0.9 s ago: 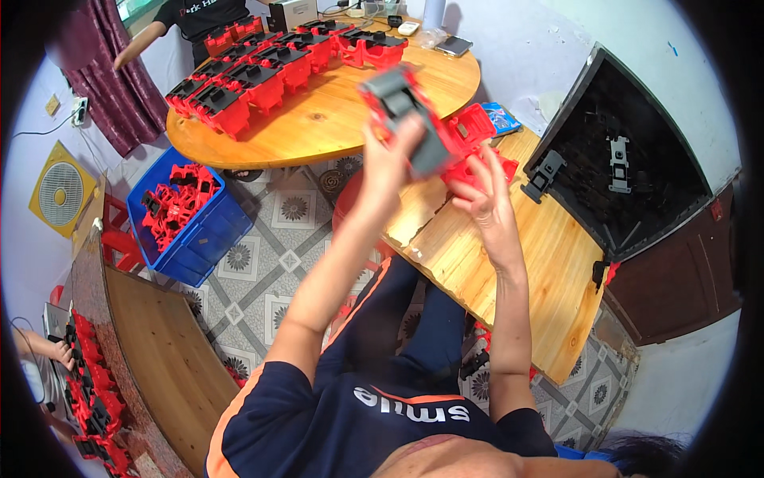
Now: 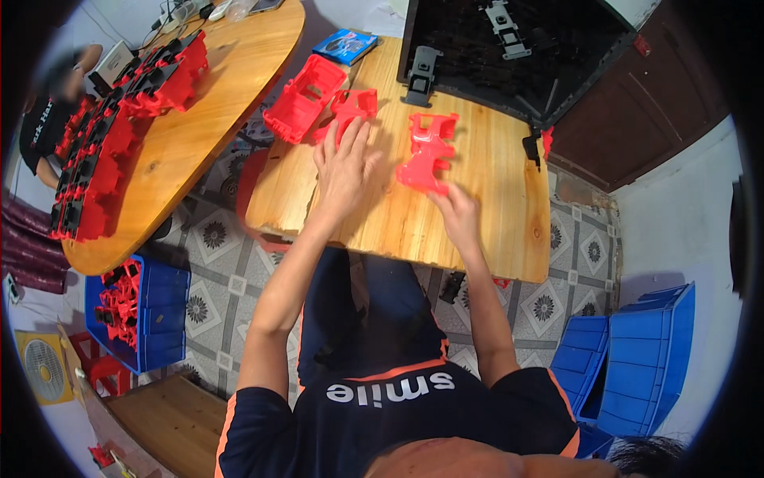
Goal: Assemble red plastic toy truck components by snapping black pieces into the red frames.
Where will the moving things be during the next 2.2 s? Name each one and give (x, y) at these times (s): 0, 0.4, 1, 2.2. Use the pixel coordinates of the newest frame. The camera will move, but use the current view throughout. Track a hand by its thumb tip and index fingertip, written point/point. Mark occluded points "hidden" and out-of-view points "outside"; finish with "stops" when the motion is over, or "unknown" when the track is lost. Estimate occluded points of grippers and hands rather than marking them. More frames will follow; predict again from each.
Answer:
red plastic truck frame: (427, 152) (390, 213) (365, 205) (185, 163)
black plastic chassis piece: (421, 75) (426, 77) (403, 190) (162, 149)
left hand: (373, 160)/(363, 121) (381, 214)/(354, 189) (362, 219)/(323, 182) (147, 177)/(107, 205)
right hand: (432, 198)/(433, 188) (437, 71)/(430, 59) (419, 211)/(431, 202) (199, 135)/(217, 118)

